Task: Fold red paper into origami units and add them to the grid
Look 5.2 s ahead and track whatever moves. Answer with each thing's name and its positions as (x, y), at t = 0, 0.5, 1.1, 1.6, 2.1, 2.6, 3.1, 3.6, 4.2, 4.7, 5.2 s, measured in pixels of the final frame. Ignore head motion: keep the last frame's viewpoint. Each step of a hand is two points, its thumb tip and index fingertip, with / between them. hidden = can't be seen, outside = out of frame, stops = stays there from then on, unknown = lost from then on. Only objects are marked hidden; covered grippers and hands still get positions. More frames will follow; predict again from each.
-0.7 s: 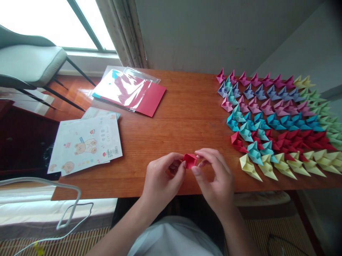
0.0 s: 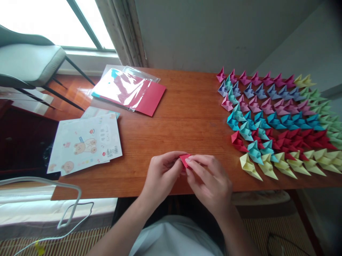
red origami paper boat: (185, 160) (185, 157) (189, 157) (193, 160) (193, 163) (194, 163) (192, 163) (187, 154) (189, 158) (190, 160) (184, 160)
left hand: (188, 160)/(192, 158) (192, 163)/(191, 154) (193, 162)/(190, 160) (191, 163)/(190, 162) (198, 171)/(192, 165) (196, 169)/(195, 167) (195, 167)/(192, 166) (190, 159)/(190, 157) (197, 168)/(191, 167) (201, 166)/(194, 169) (196, 162)/(188, 168)
right hand: (191, 170)/(184, 161) (195, 169)/(187, 159) (193, 159)/(191, 162) (195, 164)/(192, 163) (199, 161)/(192, 162) (197, 160)/(192, 161) (194, 160)/(191, 162) (202, 152)/(196, 151) (193, 158)/(189, 162) (193, 154)/(191, 161) (187, 153)/(186, 160)

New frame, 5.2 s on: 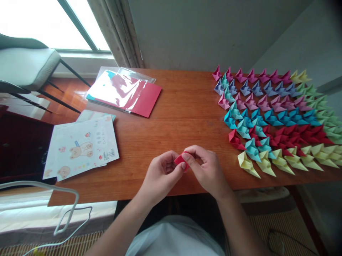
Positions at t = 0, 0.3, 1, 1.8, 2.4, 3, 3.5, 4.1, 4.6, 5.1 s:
red origami paper boat: (181, 161) (182, 155) (183, 157) (181, 155) (181, 154) (181, 155) (181, 155) (181, 156) (184, 153) (187, 157)
left hand: (193, 163)/(185, 169) (189, 160)/(185, 164) (184, 158)/(185, 163) (177, 159)/(182, 157) (175, 161)/(183, 157) (178, 157)/(181, 157) (177, 155)/(179, 154) (180, 154)/(183, 153) (186, 159)/(185, 155) (190, 161)/(186, 164)
right hand: (184, 154)/(183, 161) (184, 155)/(181, 154) (186, 157)/(185, 155) (185, 154)/(183, 155) (183, 163)/(179, 162) (186, 155)/(183, 159) (185, 153)/(185, 155) (187, 157)/(184, 158) (189, 156)/(190, 146) (188, 157)/(186, 155)

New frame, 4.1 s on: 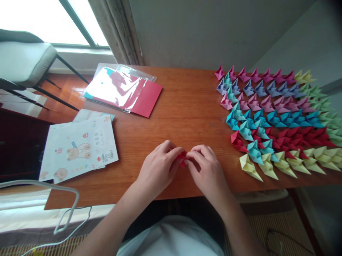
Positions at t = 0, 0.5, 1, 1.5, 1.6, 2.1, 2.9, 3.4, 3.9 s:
red origami paper boat: (183, 158) (186, 156) (189, 160) (191, 163) (192, 164) (190, 164) (191, 165) (191, 167) (190, 159)
left hand: (182, 157)/(185, 155) (188, 163)/(187, 158) (193, 165)/(188, 167) (195, 168)/(191, 170) (196, 170)/(191, 170) (194, 167)/(190, 167) (197, 171)/(192, 172) (197, 170)/(192, 175) (191, 162)/(190, 167)
right hand: (188, 159)/(185, 160) (191, 158)/(192, 148) (190, 160)/(188, 157) (191, 161)/(191, 167) (191, 161)/(191, 168) (192, 158)/(190, 164) (191, 160)/(191, 167) (191, 161)/(191, 170) (193, 158)/(196, 172)

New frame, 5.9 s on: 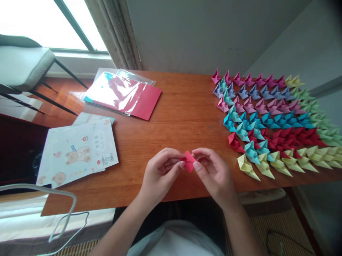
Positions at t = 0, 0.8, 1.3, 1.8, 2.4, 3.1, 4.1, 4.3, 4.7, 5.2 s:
red origami paper boat: (189, 161) (184, 160) (180, 159) (177, 154) (184, 158) (185, 158) (186, 158) (187, 159) (189, 161) (190, 163)
left hand: (186, 165)/(187, 159) (190, 164)/(186, 164) (185, 159)/(183, 161) (181, 157)/(181, 157) (184, 161)/(185, 155) (188, 163)/(188, 171) (188, 164)/(187, 173) (189, 165)/(187, 174) (191, 168)/(188, 179) (192, 169)/(189, 179)
right hand: (194, 163)/(193, 153) (190, 163)/(188, 164) (186, 164)/(180, 164) (185, 166)/(173, 160) (193, 157)/(188, 162) (191, 162)/(188, 167) (191, 162)/(190, 166) (191, 161)/(188, 161) (191, 161)/(190, 165) (192, 162)/(192, 166)

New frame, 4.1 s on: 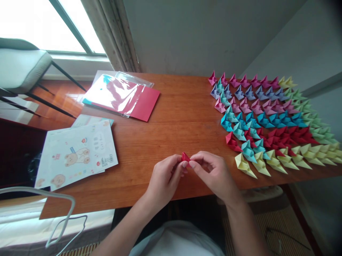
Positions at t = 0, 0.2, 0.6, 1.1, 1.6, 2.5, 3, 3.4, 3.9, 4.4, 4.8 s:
red origami paper boat: (185, 158) (186, 159) (188, 161) (189, 162) (190, 163) (190, 163) (191, 165) (189, 163) (184, 159) (183, 161) (187, 162)
left hand: (187, 163)/(186, 173) (188, 164)/(186, 174) (190, 168)/(187, 178) (191, 169)/(188, 178) (191, 170)/(187, 179) (191, 170)/(186, 180) (191, 171)/(187, 181) (188, 165)/(187, 175) (186, 163)/(185, 174) (185, 162)/(186, 164) (189, 166)/(189, 167)
right hand: (190, 162)/(189, 166) (190, 161)/(187, 160) (190, 161)/(189, 165) (190, 161)/(191, 166) (191, 161)/(191, 164) (190, 162)/(191, 165) (191, 163)/(193, 168) (196, 156)/(192, 167) (189, 161)/(191, 171) (184, 165)/(190, 178) (192, 163)/(191, 164)

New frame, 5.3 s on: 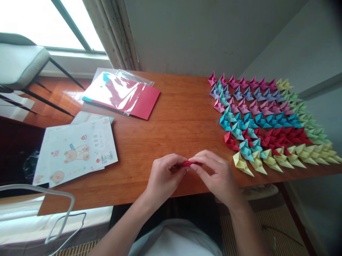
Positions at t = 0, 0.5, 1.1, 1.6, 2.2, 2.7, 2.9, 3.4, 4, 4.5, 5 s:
red origami paper boat: (188, 164) (189, 161) (191, 162) (192, 163) (194, 159) (194, 157) (193, 157) (192, 156) (190, 156) (194, 160) (324, 141)
left hand: (190, 166)/(189, 168) (188, 165)/(189, 163) (188, 163)/(191, 164) (188, 163)/(192, 164) (180, 158)/(183, 160) (177, 155)/(180, 156) (179, 157)/(183, 156) stops
right hand: (193, 165)/(189, 166) (192, 162)/(190, 163) (197, 163)/(193, 164) (197, 164)/(192, 164) (210, 161)/(209, 163) (213, 160)/(210, 161) (210, 160)/(206, 160) (206, 160)/(201, 158) (197, 159)/(190, 155) (202, 158)/(200, 162) (340, 140)/(341, 140)

